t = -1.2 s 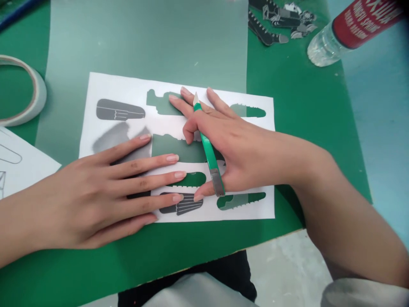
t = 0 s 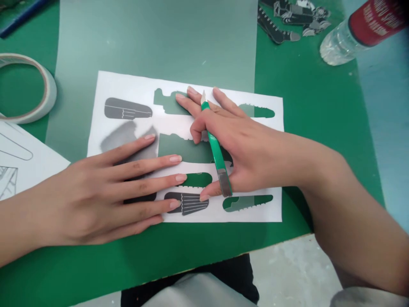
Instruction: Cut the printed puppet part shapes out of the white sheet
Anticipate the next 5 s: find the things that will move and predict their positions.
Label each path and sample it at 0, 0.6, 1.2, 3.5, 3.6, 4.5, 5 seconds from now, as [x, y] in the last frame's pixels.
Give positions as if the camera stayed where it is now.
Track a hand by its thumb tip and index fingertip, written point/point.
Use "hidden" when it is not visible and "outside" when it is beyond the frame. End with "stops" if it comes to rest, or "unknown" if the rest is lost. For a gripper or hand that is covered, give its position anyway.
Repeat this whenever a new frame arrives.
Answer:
green craft knife: [216, 148] [206, 169] stops
right hand: [198, 201]/[171, 127] [190, 219]/[169, 165] [185, 220]/[158, 161] [185, 208]/[180, 173] [185, 212]/[179, 172] [188, 215]/[184, 175] [190, 219]/[162, 165]

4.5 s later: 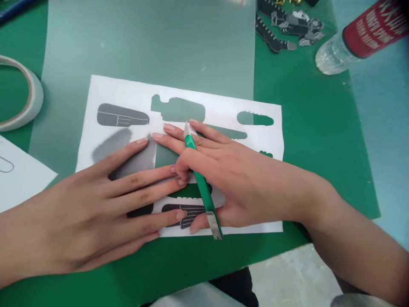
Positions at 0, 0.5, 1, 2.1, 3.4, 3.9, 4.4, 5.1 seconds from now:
green craft knife: [202, 183] [205, 184] hidden hidden [238, 273] [236, 273] [238, 273] [253, 267]
left hand: [148, 235]/[183, 216] [151, 231]/[177, 215] [148, 232]/[176, 216] [152, 229]/[181, 217] [146, 229]/[179, 211] stops
right hand: [187, 230]/[182, 186] [189, 235]/[160, 178] unknown

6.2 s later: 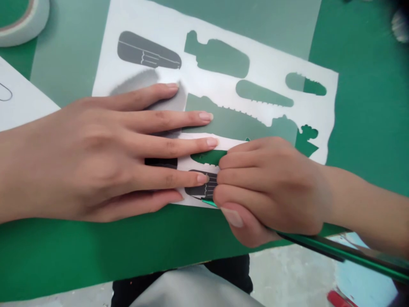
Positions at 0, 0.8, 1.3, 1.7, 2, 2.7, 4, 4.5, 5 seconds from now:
green craft knife: [307, 241] [304, 230] [305, 230] [306, 229] [309, 229] [311, 230] [316, 228] [314, 228] hidden
right hand: [216, 202]/[229, 204] [222, 207]/[238, 200] [218, 210]/[236, 201] [221, 210]/[238, 201] [223, 213]/[242, 201] [220, 213]/[242, 201] [229, 210]/[250, 202] [230, 207]/[250, 203] unknown

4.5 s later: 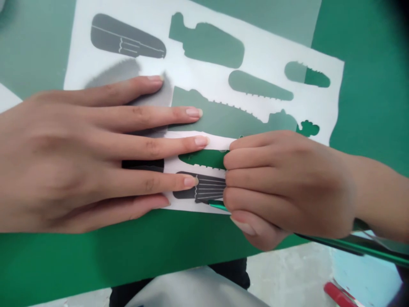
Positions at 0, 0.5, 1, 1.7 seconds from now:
green craft knife: [313, 238] hidden hidden [332, 254]

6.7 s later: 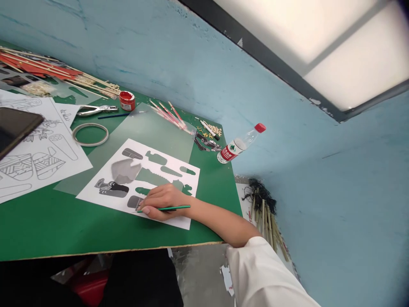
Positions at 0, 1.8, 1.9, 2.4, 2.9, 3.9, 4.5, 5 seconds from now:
green craft knife: [166, 209] [168, 208] [169, 207] [168, 208] [171, 208] [153, 172] [159, 169] [163, 173]
right hand: [139, 213]/[140, 212] [145, 209]/[137, 213] [145, 209]/[137, 213] [145, 209]/[137, 213] [145, 210]/[140, 214] [131, 178]/[150, 179] [133, 180]/[152, 182] [134, 186]/[152, 184]

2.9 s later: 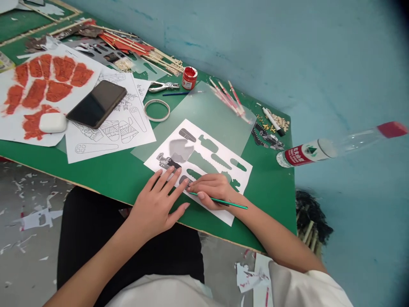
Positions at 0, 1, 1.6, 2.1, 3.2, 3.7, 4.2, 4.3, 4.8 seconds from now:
green craft knife: [221, 201] [210, 159] [216, 158] [219, 162] [215, 165] [216, 165] [219, 167] stops
right hand: [196, 194]/[189, 196] [190, 160]/[204, 165] [189, 163]/[204, 169] [189, 168]/[203, 171] [193, 171]/[203, 172] [193, 172]/[202, 171] [193, 177]/[202, 171] stops

